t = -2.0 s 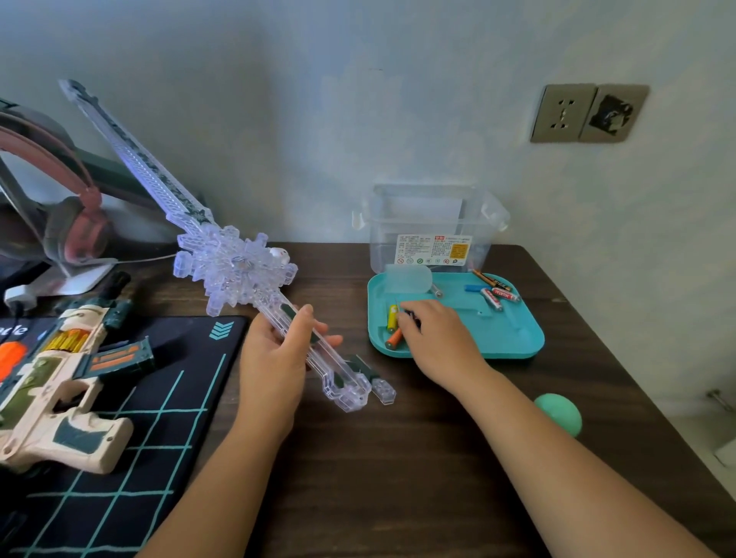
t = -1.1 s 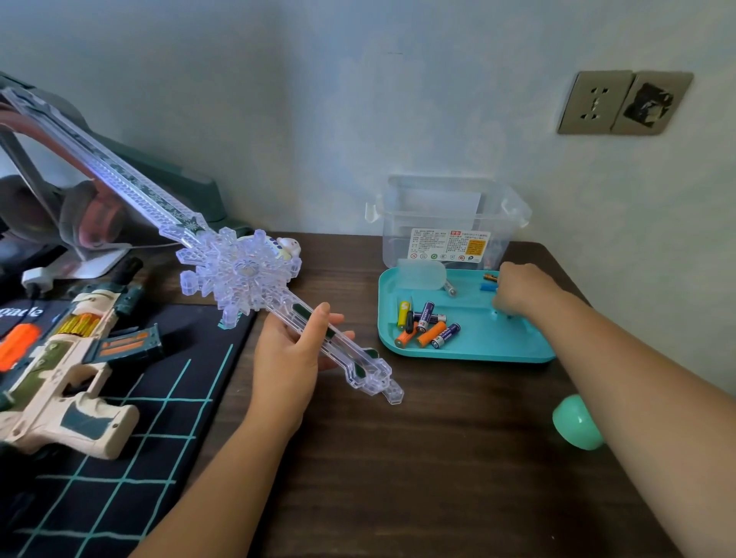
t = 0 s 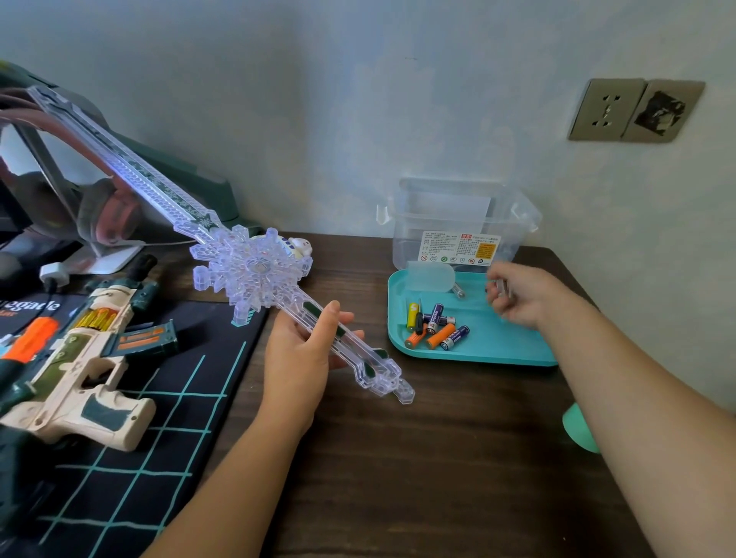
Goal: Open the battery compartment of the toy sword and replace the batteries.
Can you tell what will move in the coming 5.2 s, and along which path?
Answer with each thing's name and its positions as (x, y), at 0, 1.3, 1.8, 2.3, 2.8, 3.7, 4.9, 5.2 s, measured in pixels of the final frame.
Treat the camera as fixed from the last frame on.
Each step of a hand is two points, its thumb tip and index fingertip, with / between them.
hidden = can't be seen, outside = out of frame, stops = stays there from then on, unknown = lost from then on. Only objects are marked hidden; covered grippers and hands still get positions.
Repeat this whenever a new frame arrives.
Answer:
translucent snowflake toy sword: (251, 270) (265, 270) (282, 277) (278, 277) (291, 285) (289, 305) (285, 306) (282, 306)
red and silver battery: hidden (370, 345) (378, 349) (388, 353) (398, 357) hidden hidden hidden
red and silver battery: hidden (408, 349) (415, 348) (411, 351) (458, 332) hidden hidden hidden
red and silver battery: (503, 288) (414, 343) (421, 341) (419, 344) (476, 339) (482, 335) (460, 339) (455, 316)
left hand: (333, 301)/(329, 310) (347, 302)/(347, 305) (364, 309)/(364, 314) (371, 336)/(374, 324) (390, 337)/(390, 323) (378, 321)/(395, 320) (370, 321)/(383, 317) (367, 320)/(382, 318)
right hand: (476, 284)/(479, 281) (366, 355)/(369, 331) (370, 338)/(396, 321) (368, 339)/(405, 343) (452, 317)/(434, 301) (426, 348)/(447, 342) (428, 345)/(431, 331) (450, 316)/(442, 298)

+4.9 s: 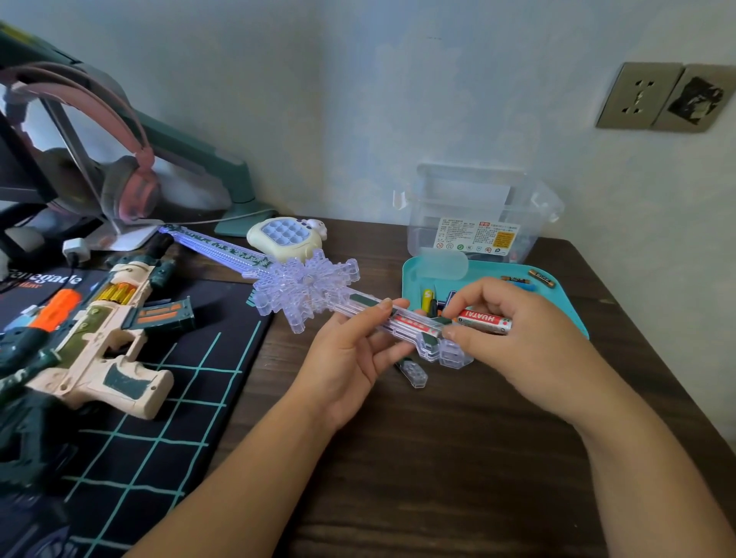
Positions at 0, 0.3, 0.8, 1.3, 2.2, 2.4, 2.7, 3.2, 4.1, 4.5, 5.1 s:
translucent snowflake toy sword: (302, 285) (300, 285) (298, 285) (296, 284) (283, 287) (284, 288) stops
clear and green sword battery cover: (412, 372) (412, 372) (412, 372) (412, 372) (432, 335) (437, 326) (420, 342) (425, 342) (449, 354) (449, 357) (415, 346)
red and silver battery: (483, 320) (480, 296) (437, 330) hidden hidden hidden hidden hidden hidden hidden hidden
left hand: (387, 302)/(399, 301) (385, 302)/(398, 302) (383, 303)/(397, 302) (381, 305)/(396, 302) (365, 310)/(382, 306) (365, 312)/(380, 308) (364, 315)/(380, 311) stops
right hand: (446, 329)/(450, 314) (470, 300)/(463, 281) (447, 330)/(435, 315) (429, 333)/(413, 316) (421, 351)/(437, 359) (442, 336)/(449, 325) (424, 349)/(427, 338) (434, 349)/(438, 340) (450, 362)/(454, 349) (453, 364)/(456, 353) (415, 361)/(425, 336)

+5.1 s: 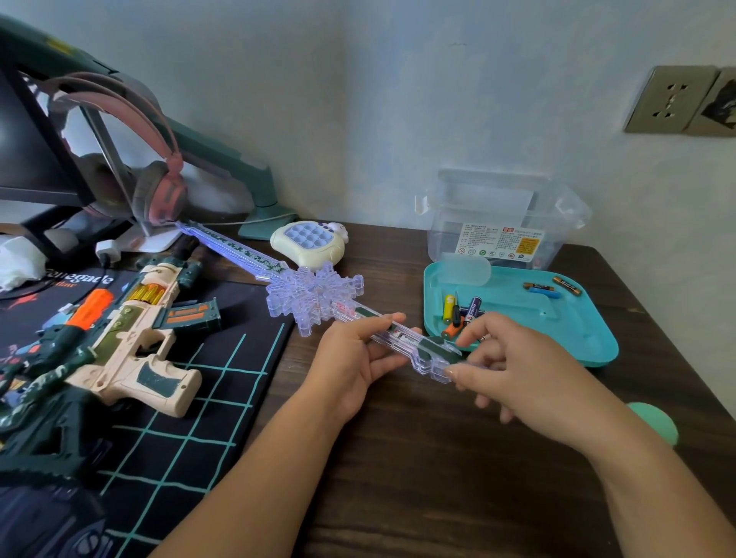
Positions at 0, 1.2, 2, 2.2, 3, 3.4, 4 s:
translucent snowflake toy sword: (313, 295) (313, 296) (317, 290) (344, 288) (355, 251) (349, 253) (349, 249)
clear and green sword battery cover: (443, 352) (428, 350) (431, 340) (453, 363) hidden hidden hidden
left hand: (389, 323)/(402, 319) (408, 333)/(410, 323) (413, 316)/(409, 309) (448, 337)/(422, 324) (378, 286)/(412, 302) (375, 281)/(407, 301) (376, 285)/(405, 305)
right hand: (441, 367)/(451, 343) (449, 358)/(430, 345) (448, 346)/(434, 345) (424, 371)/(428, 347) (420, 352)/(407, 335) (409, 357)/(405, 340) (415, 360)/(407, 344)

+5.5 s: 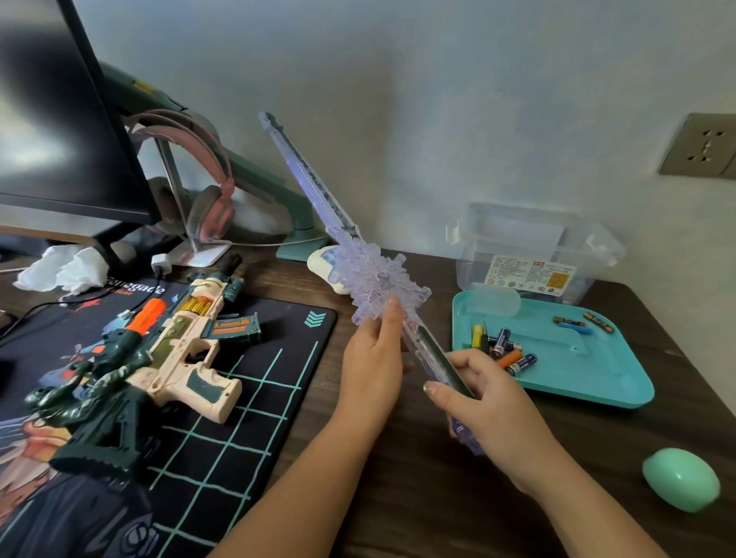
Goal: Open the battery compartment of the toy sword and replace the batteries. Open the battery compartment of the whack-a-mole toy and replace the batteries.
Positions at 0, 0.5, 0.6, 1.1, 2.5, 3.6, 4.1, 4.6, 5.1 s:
translucent snowflake toy sword: (375, 280) (319, 312) (321, 324) (308, 348) (272, 302) (293, 307) stops
clear and green sword battery cover: (443, 370) (370, 413) (373, 433) (364, 447) (328, 395) (334, 376) stops
cream whack-a-mole toy: (328, 266) (328, 266) (328, 266) (328, 266) (360, 268) (454, 337) (445, 335) (444, 337) (436, 332)
dark blue battery cover: hidden hidden hidden hidden hidden (478, 338) (472, 342) (488, 357) (502, 412)
red and orange battery: hidden hidden hidden hidden hidden hidden hidden (461, 339) (445, 322)
red and orange battery: hidden hidden hidden hidden hidden hidden hidden (455, 348) (444, 334)
left hand: (398, 295)/(418, 315) (368, 325)/(364, 334) (370, 337)/(370, 357) (350, 348)/(354, 365) (321, 339)/(342, 317) (446, 330)/(468, 322) (442, 334)/(460, 327) (439, 330)/(453, 326) (419, 316)/(448, 315)
right hand: (422, 381)/(432, 363) (359, 418)/(367, 412) (362, 437)/(371, 429) (357, 442)/(363, 436) (377, 276)/(378, 281) (469, 354)/(478, 319) (446, 375)/(475, 327) (457, 368)/(483, 349) (480, 367)/(482, 355)

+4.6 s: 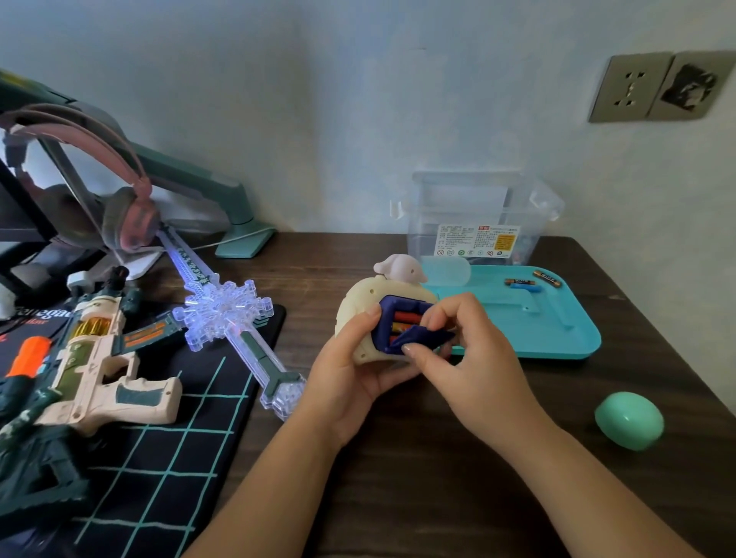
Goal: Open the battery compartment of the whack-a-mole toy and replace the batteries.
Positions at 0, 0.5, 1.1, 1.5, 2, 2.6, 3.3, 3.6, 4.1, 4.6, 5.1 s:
dark blue battery cover: (421, 337) (437, 396) stops
red and orange battery: (408, 318) (389, 303) (405, 308) (405, 308) (404, 306) (414, 312) (422, 318) (402, 318) (453, 320) (449, 337) (449, 329)
red and orange battery: (404, 328) (389, 315) (404, 320) (404, 319) (404, 319) (406, 323) (409, 327) (410, 327) (403, 325) (410, 334) hidden
red and orange battery: hidden (389, 327) (404, 332) (403, 331) (404, 330) (407, 336) (409, 339) (407, 338) (403, 336) (400, 343) hidden
left hand: (383, 312)/(401, 305) (359, 301)/(391, 294) (378, 311)/(387, 293) (378, 308)/(393, 295) (378, 309)/(394, 296) (388, 312)/(403, 299) (391, 313)/(405, 303) (377, 309)/(401, 310) (379, 309)/(400, 309) (383, 315)/(401, 315) (396, 317)/(404, 304)
right hand: (404, 349)/(426, 326) (431, 343)/(432, 331) (439, 314)/(425, 297) (435, 314)/(422, 305) (443, 314)/(428, 300) (420, 313)/(429, 295) (417, 316)/(436, 297) (394, 330)/(397, 314) (426, 321)/(412, 309) (402, 337)/(403, 326) (409, 329)/(421, 327)

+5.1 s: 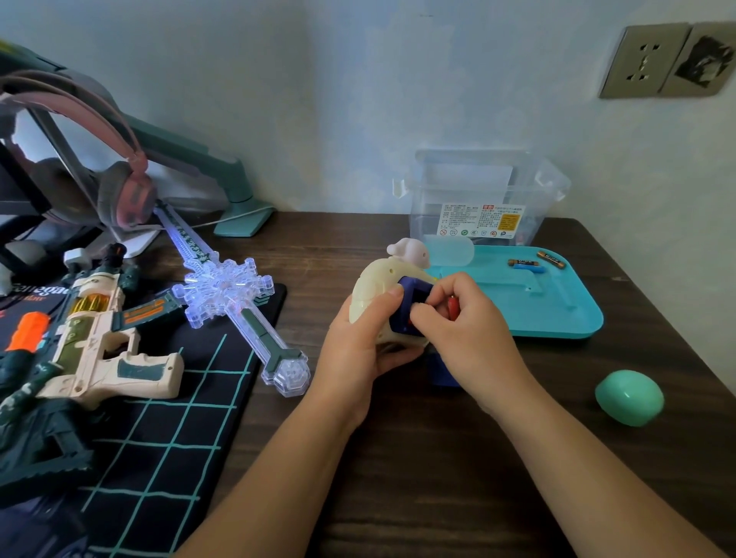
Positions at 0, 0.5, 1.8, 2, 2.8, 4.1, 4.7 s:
cream whack-a-mole toy: (391, 299) (389, 299) (375, 298) (376, 300) (384, 294) (367, 296) (394, 265)
red and orange battery: hidden hidden (435, 329) (430, 329) (438, 315) hidden hidden
left hand: (399, 294)/(407, 282) (393, 291)/(407, 285) (373, 285)/(392, 286) (376, 289)/(393, 289) (392, 286)/(395, 272) (351, 275)/(371, 276) (376, 245)/(397, 246)
right hand: (412, 306)/(424, 304) (408, 302)/(408, 294) (398, 318)/(390, 290) (395, 321)/(390, 302) (399, 310)/(407, 301) (409, 268)/(408, 267) (564, 228)/(553, 235)

